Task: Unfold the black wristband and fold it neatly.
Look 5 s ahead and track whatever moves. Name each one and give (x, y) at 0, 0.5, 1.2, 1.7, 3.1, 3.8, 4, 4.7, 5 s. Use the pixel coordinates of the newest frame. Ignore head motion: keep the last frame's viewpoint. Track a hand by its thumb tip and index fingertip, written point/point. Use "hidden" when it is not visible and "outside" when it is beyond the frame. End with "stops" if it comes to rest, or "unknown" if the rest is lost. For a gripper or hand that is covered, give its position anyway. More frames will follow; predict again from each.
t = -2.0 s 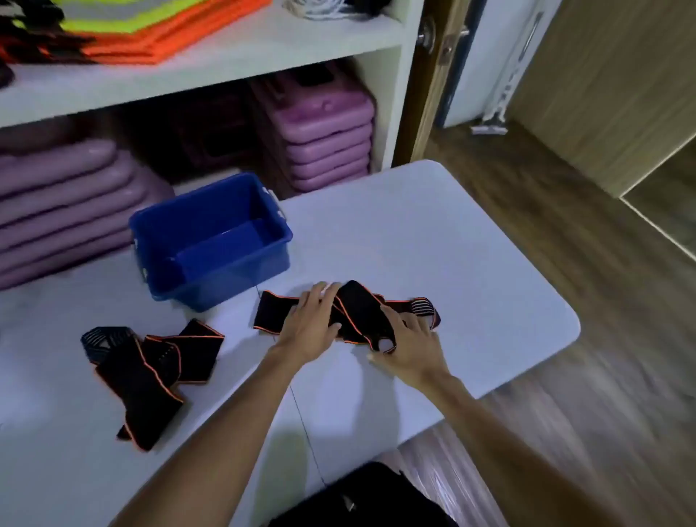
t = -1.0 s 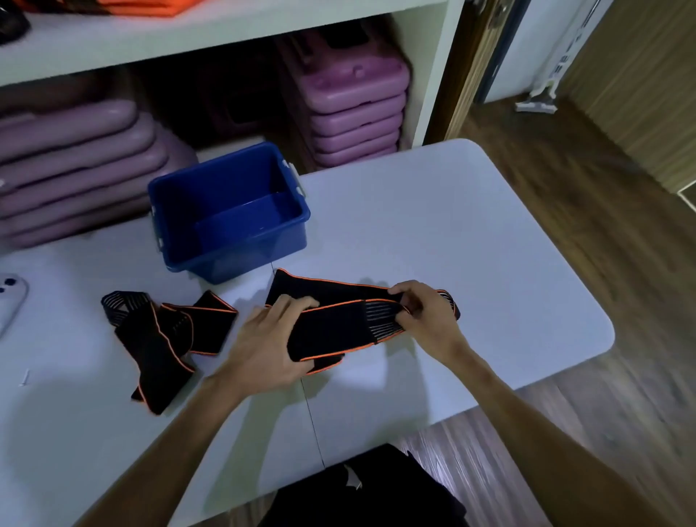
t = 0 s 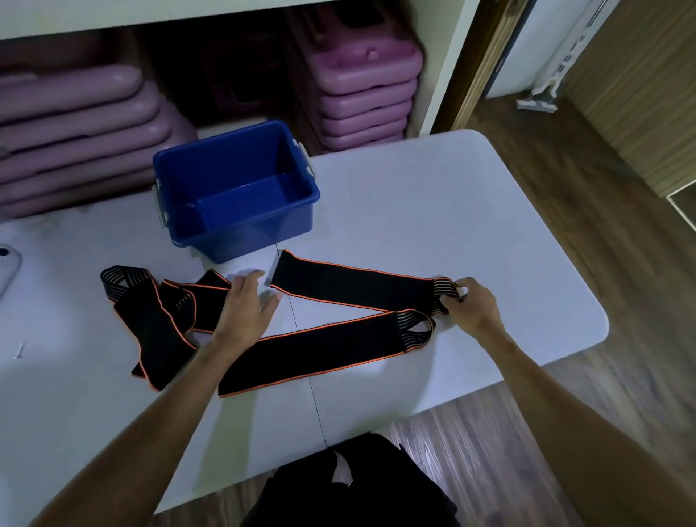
black wristband with orange trim: (321, 350) (321, 350) (321, 350) (321, 338) (338, 290) (331, 295) (331, 290) (344, 278) (344, 278)
black wristband with orange trim: (364, 288) (322, 274) (323, 350) (321, 332) (336, 289) (332, 292) (333, 287) (345, 276) (345, 276)
left hand: (280, 295)/(262, 276) (229, 290)/(228, 290) (244, 362)/(227, 359) (248, 347)/(237, 341) (302, 383)/(298, 345) (302, 360)/(314, 351) (304, 343)/(316, 336) (316, 322)/(317, 322) (304, 346)/(315, 320)
right hand: (447, 297)/(453, 287) (443, 265)/(436, 266) (438, 321)/(431, 313) (427, 286)/(419, 275) (368, 266)/(363, 254) (326, 373)/(328, 355) (326, 355)/(329, 347) (343, 333)/(340, 327) (333, 362)/(345, 333)

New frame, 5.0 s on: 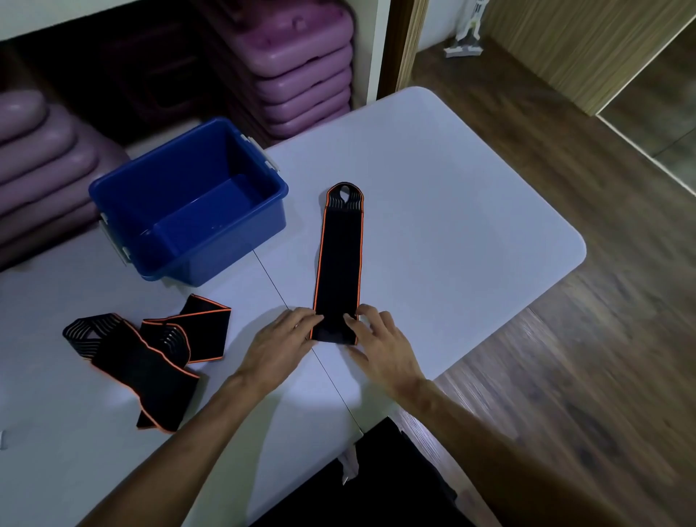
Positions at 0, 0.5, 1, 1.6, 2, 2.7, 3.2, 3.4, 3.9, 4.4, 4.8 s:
left hand: (314, 345)/(318, 316) (318, 307)/(304, 326) (320, 310)/(317, 304) (320, 308)/(321, 294) (327, 299)/(333, 277) (319, 300)/(320, 301) (317, 284)/(322, 273) (328, 302)/(323, 275) (321, 303)/(316, 291) (317, 279)/(315, 276) (319, 301)/(315, 270)
right hand: (347, 352)/(350, 320) (352, 306)/(352, 295) (355, 309)/(353, 294) (348, 342)/(352, 306) (359, 335)/(349, 304) (351, 295)/(348, 284) (347, 282)/(346, 274) (352, 313)/(352, 277) (354, 294)/(354, 285) (350, 274)/(345, 268) (346, 299)/(345, 266)

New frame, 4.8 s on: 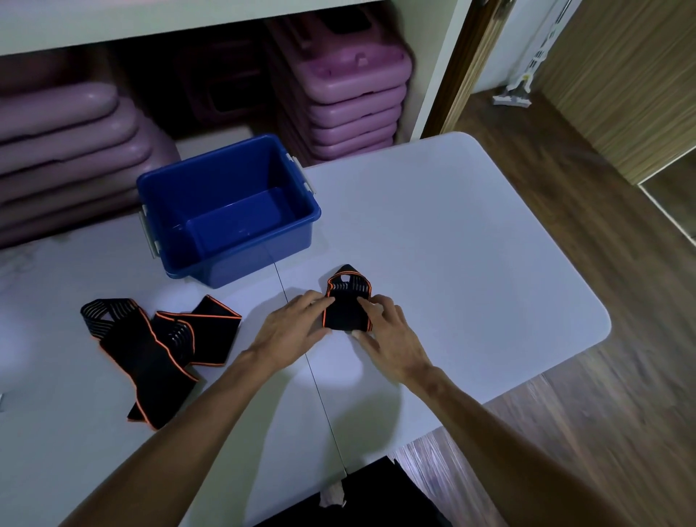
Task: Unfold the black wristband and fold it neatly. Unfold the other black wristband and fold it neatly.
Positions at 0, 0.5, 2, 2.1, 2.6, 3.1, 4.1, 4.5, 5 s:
black wristband with orange trim: (347, 302) (346, 298) (300, 266) stops
black wristband with orange trim: (347, 300) (346, 296) (299, 264) stops
black wristband with orange trim: (209, 334) (209, 334) (209, 334) (209, 334) (194, 355) (208, 353) (207, 348) (197, 360) (197, 360)
black wristband with orange trim: (146, 362) (146, 362) (146, 362) (139, 352) (91, 375) (61, 387) (92, 394) (152, 409) (184, 405)
left hand: (329, 328)/(330, 295) (334, 320)/(336, 303) (208, 356)/(198, 337) (189, 372)/(168, 354) (164, 395)/(132, 371) (131, 346)/(140, 343) (136, 337)/(108, 329) (158, 406)/(129, 408) (105, 394)/(98, 394)
right hand: (355, 331)/(361, 298) (360, 310)/(363, 268) (260, 337)/(245, 315) (243, 349)/(225, 318) (226, 353)/(214, 352) (247, 322)/(240, 321) (281, 366)/(273, 329) (183, 428)/(185, 395) (216, 411)/(220, 405)

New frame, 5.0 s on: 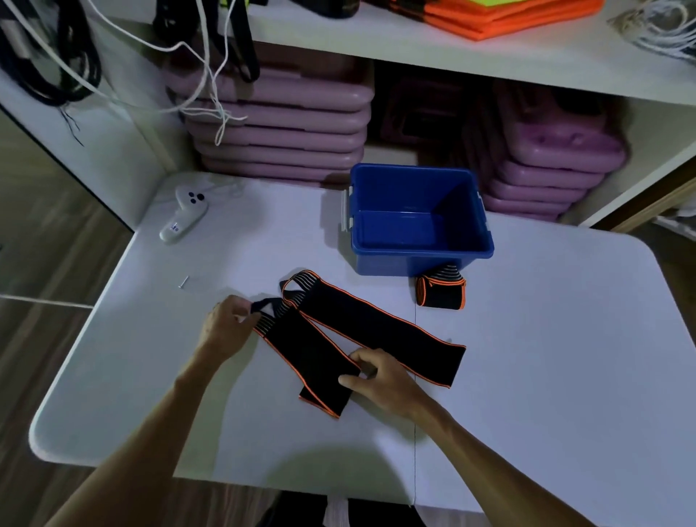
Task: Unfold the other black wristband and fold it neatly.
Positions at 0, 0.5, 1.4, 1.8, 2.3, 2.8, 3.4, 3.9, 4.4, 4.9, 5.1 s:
black wristband with orange trim: (373, 328) (373, 328) (373, 328) (373, 328) (373, 328) (382, 323) (381, 319) (368, 318) (351, 332) (364, 342) (376, 343)
black wristband with orange trim: (310, 356) (332, 358) (319, 406) (319, 400) (373, 321) (369, 321) (369, 321) (356, 319) (345, 328) stops
left hand: (256, 315)/(251, 312) (266, 320)/(276, 317) (254, 376)/(237, 346) (234, 352)/(242, 341) (303, 279)/(309, 276) (287, 270)/(289, 264) (295, 274)/(286, 272) (284, 264)/(277, 262) (362, 378)/(362, 356) (389, 413)/(372, 394) (375, 371)/(364, 347)
right hand: (341, 376)/(342, 373) (357, 374)/(361, 363) (367, 434)/(366, 386) (385, 458)/(368, 394) (446, 353)/(420, 342) (421, 363)/(423, 330) (413, 379)/(419, 336) (402, 385)/(413, 338) (391, 424)/(391, 370) (405, 400)/(391, 380) (407, 404)/(392, 383)

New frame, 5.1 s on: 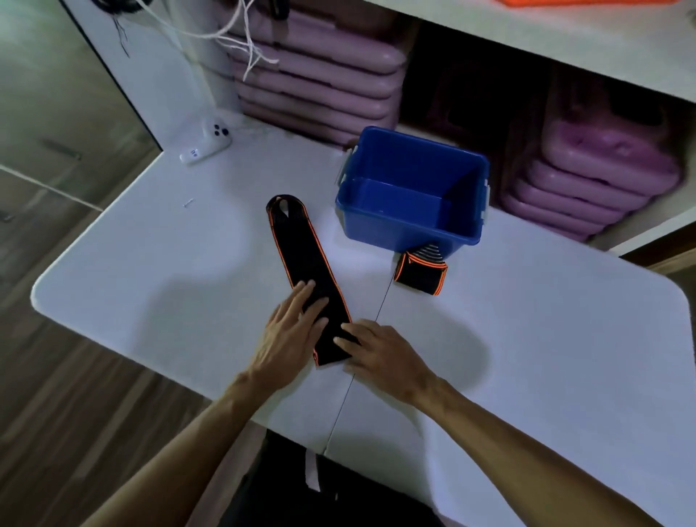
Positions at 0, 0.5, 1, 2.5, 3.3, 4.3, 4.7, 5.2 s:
black wristband with orange trim: (310, 277) (316, 277) (311, 276) (318, 280) (316, 276) (311, 262) (306, 262) (303, 262)
left hand: (321, 319)/(321, 297) (320, 293)/(315, 264) (328, 362)/(319, 346) (324, 327)/(322, 321) (321, 340)/(320, 341) (306, 309)/(304, 306) (317, 337)/(306, 319) (307, 315)/(303, 310)
right hand: (346, 361)/(340, 339) (352, 353)/(337, 334) (349, 347)/(338, 337) (340, 356)/(337, 347) (339, 344)/(337, 335) (334, 304)/(331, 300) (333, 319)/(330, 296) (335, 308)/(328, 292)

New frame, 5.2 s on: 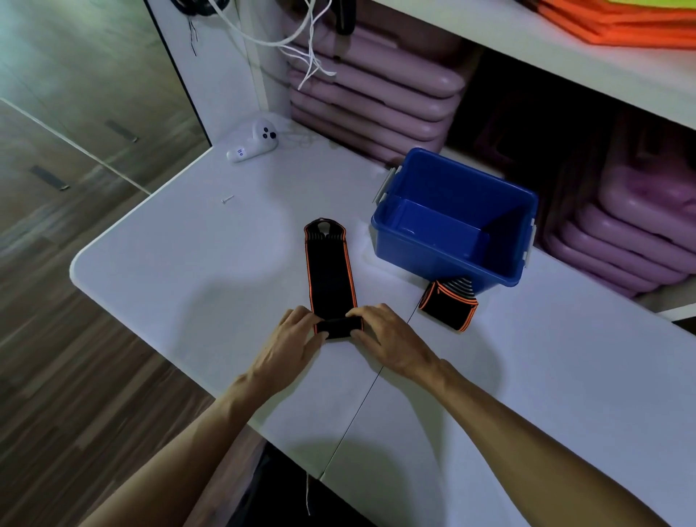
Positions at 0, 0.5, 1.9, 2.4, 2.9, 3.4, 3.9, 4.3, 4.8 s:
black wristband with orange trim: (331, 280) (331, 286) (330, 288) (332, 306) (332, 307) (324, 322) (322, 325) (325, 324) (321, 317)
black wristband with orange trim: (331, 278) (331, 283) (330, 285) (332, 303) (332, 305) (324, 320) (322, 323) (326, 322) (321, 315)
left hand: (324, 331)/(322, 324) (316, 311)/(318, 308) (318, 297)/(310, 297) (313, 312)/(316, 299) (322, 317)/(327, 314) (345, 303)/(345, 305) (338, 313)/(342, 313) (347, 306)/(350, 308) (307, 300)/(319, 274)
right hand: (354, 329)/(350, 311) (347, 310)/(347, 307) (343, 302)/(344, 296) (345, 357)/(337, 330) (347, 358)/(337, 335) (352, 366)/(338, 347) (344, 362)/(339, 353) (345, 361)/(334, 345) (345, 362)/(334, 344)

